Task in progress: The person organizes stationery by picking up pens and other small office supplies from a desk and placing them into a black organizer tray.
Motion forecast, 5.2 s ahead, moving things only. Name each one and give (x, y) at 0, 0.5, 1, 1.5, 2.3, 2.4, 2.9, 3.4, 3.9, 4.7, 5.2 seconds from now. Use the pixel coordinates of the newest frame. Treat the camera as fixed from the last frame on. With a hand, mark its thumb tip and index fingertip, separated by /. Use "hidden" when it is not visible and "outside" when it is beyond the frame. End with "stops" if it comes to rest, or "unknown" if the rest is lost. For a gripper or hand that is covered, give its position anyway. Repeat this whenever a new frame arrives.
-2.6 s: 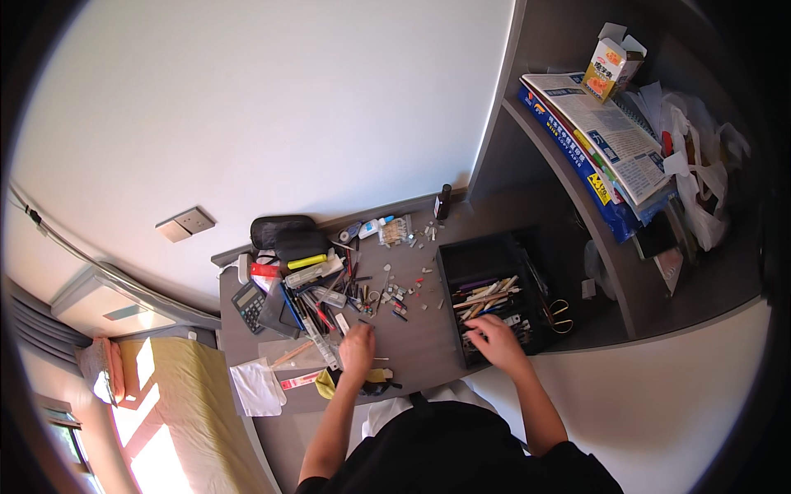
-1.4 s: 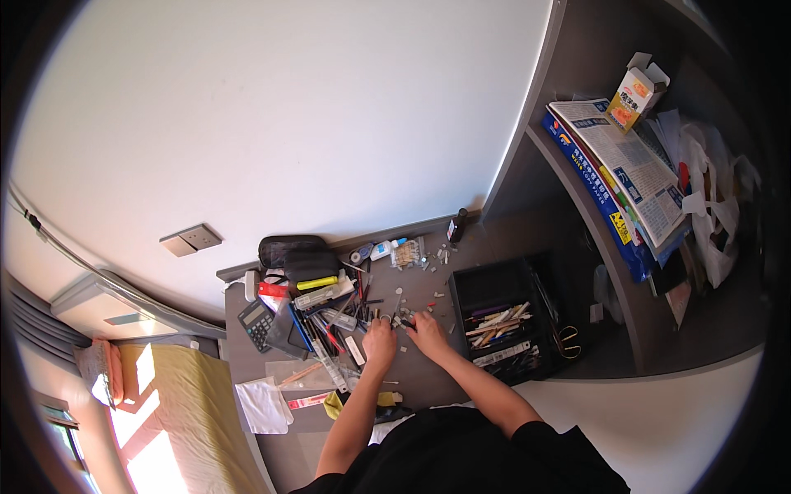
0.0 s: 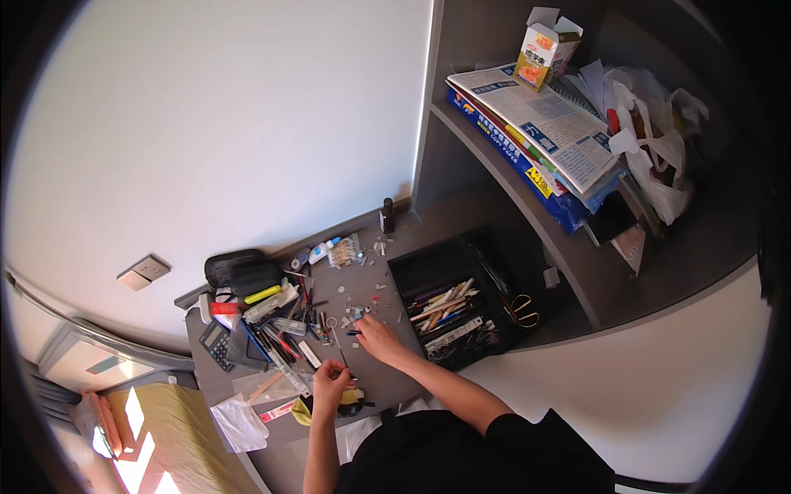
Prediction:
thin dark pen refill: hidden hidden hidden hidden hidden hidden hidden hidden (293, 319) (388, 312) hidden
clear pen barrel: hidden hidden hidden hidden hidden hidden hidden hidden (338, 318) (389, 357) (471, 350)
left hand: (349, 370)/(347, 368) (443, 354)/(445, 349) (452, 354)/(455, 346) (368, 366)/(367, 359) (334, 327)/(329, 322) (340, 331)/(335, 326) (310, 321)/(301, 313) (314, 318)/(313, 318) (293, 337)/(297, 333) (378, 333)/(386, 330) (436, 354)/(433, 353)
right hand: (362, 334)/(363, 329) (484, 335)/(489, 331) (479, 345)/(479, 338) (400, 340)/(398, 327) (358, 319)/(357, 315) (351, 317)/(350, 312) (332, 315)/(327, 309) (332, 301)/(332, 298) (340, 316)/(339, 311) (387, 347)/(384, 349) (470, 344)/(463, 342)

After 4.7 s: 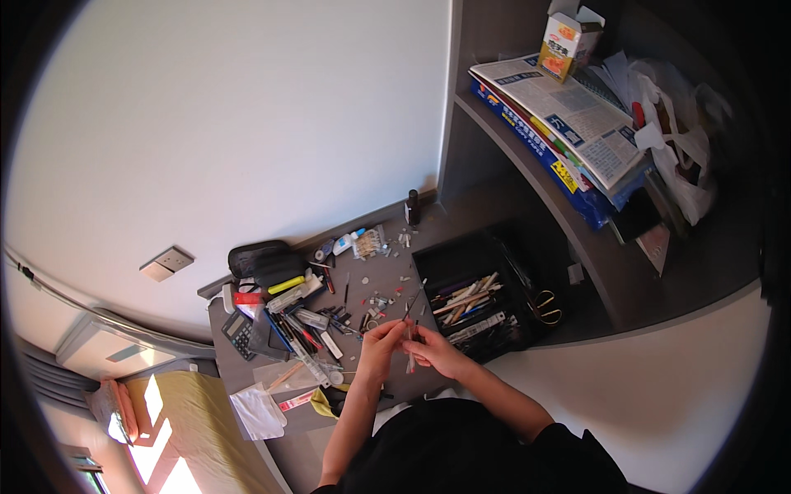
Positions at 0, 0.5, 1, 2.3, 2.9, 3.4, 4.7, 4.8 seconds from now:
clear pen barrel: (410, 350) (493, 344) hidden hidden hidden hidden hidden hidden
black pen cap: hidden hidden hidden hidden (346, 326) (366, 318) (498, 329) (499, 330)
left hand: (401, 325)/(409, 322) (458, 347)/(455, 346) (456, 347)/(457, 341) (331, 332)/(317, 312) (339, 334)/(332, 324) (353, 333)/(346, 326) (460, 344)/(459, 338) (465, 346)/(463, 339)
right hand: (409, 339)/(406, 341) (492, 339)/(486, 336) (501, 338)/(498, 331) (342, 322)/(334, 308) (351, 316)/(348, 312) (366, 320)/(367, 313) (511, 318)/(500, 314) (513, 319)/(501, 315)

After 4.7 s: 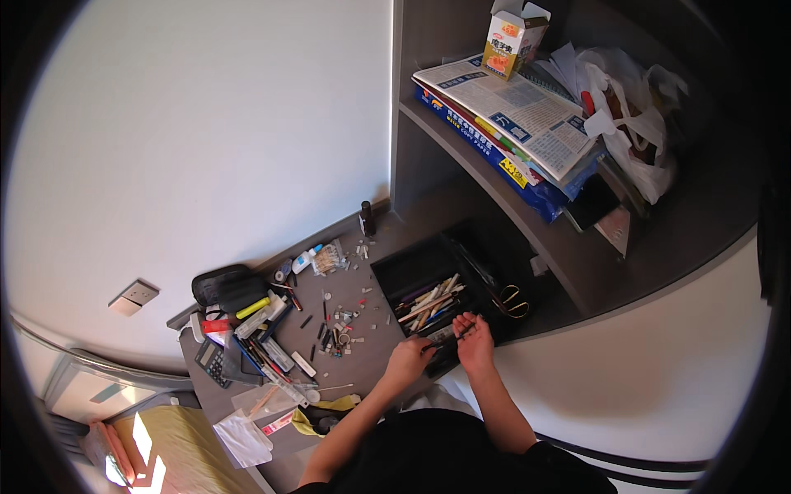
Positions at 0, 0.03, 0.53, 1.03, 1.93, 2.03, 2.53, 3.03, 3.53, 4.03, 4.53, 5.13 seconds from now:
black pen cap: (305, 321) (305, 321) (305, 321) (305, 321) (304, 330) (301, 336) (311, 356) (326, 356) (351, 350) hidden hidden hidden
short dark pen part: (321, 331) (321, 331) (321, 331) (321, 331) (331, 339) (332, 340) (337, 344) (349, 328) (371, 321) (472, 328) hidden hidden
left hand: (430, 349)/(427, 343) (435, 350)/(432, 343) (381, 343)/(376, 336) (314, 350)/(310, 346) (312, 336)/(308, 337) (310, 340)/(309, 342) (316, 359)/(316, 359) (330, 361)/(328, 361) (351, 348)/(348, 348) (432, 347)/(428, 341) (431, 347)/(428, 341) (338, 349)/(336, 345)
right hand: (478, 317)/(466, 314) (480, 318)/(468, 315) (464, 313)/(455, 312) (346, 338)/(342, 328) (334, 334)/(329, 333) (335, 336)/(330, 334) (346, 342)/(338, 335) (341, 333)/(338, 326) (368, 325)/(366, 321) (469, 326)/(469, 326) (474, 321)/(480, 315) (355, 351)/(352, 344)

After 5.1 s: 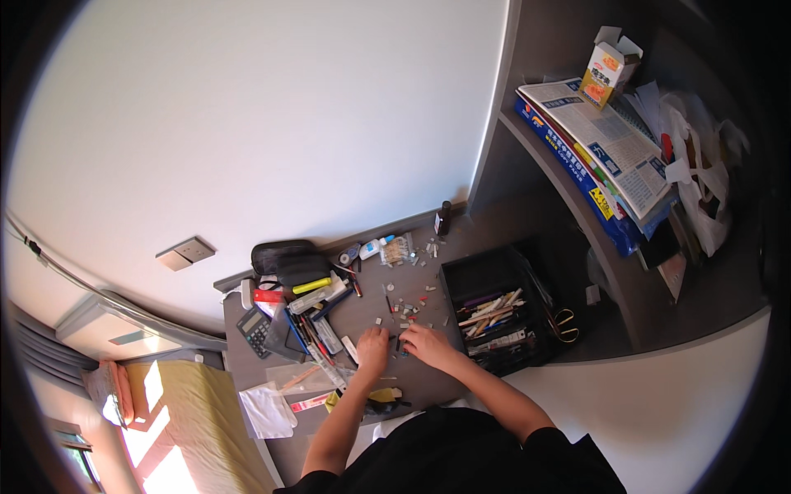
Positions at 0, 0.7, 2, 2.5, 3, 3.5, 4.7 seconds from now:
red pen: (355, 284) (355, 280) (380, 319) stops
left hand: (386, 342)/(385, 337) (361, 284)/(354, 291) (364, 309)/(356, 312) (365, 306)/(361, 305) (379, 318)/(376, 317) (491, 360)/(490, 355) (371, 326)/(364, 323)
right hand: (406, 346)/(404, 339) (396, 330)/(391, 323) (389, 304)/(392, 300) (435, 329)/(434, 325) (475, 346)/(480, 340) (515, 350)/(516, 341) (401, 326)/(401, 314)

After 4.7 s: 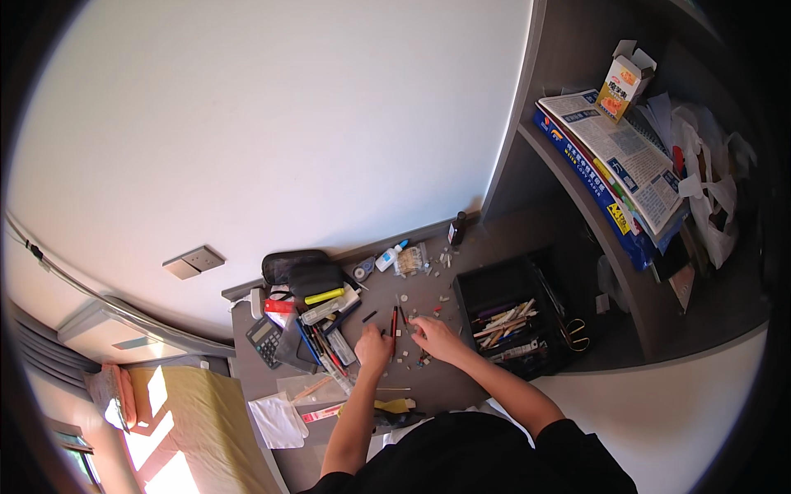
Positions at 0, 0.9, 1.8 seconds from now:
short black pen tube: (370, 316) (376, 334) hidden
slim black stick: (402, 315) (431, 320) hidden
left hand: (384, 336)/(377, 332) (375, 341)/(368, 339) (502, 370)/(495, 362)
right hand: (415, 336)/(414, 324) (427, 333)/(431, 335) (528, 358)/(526, 352)

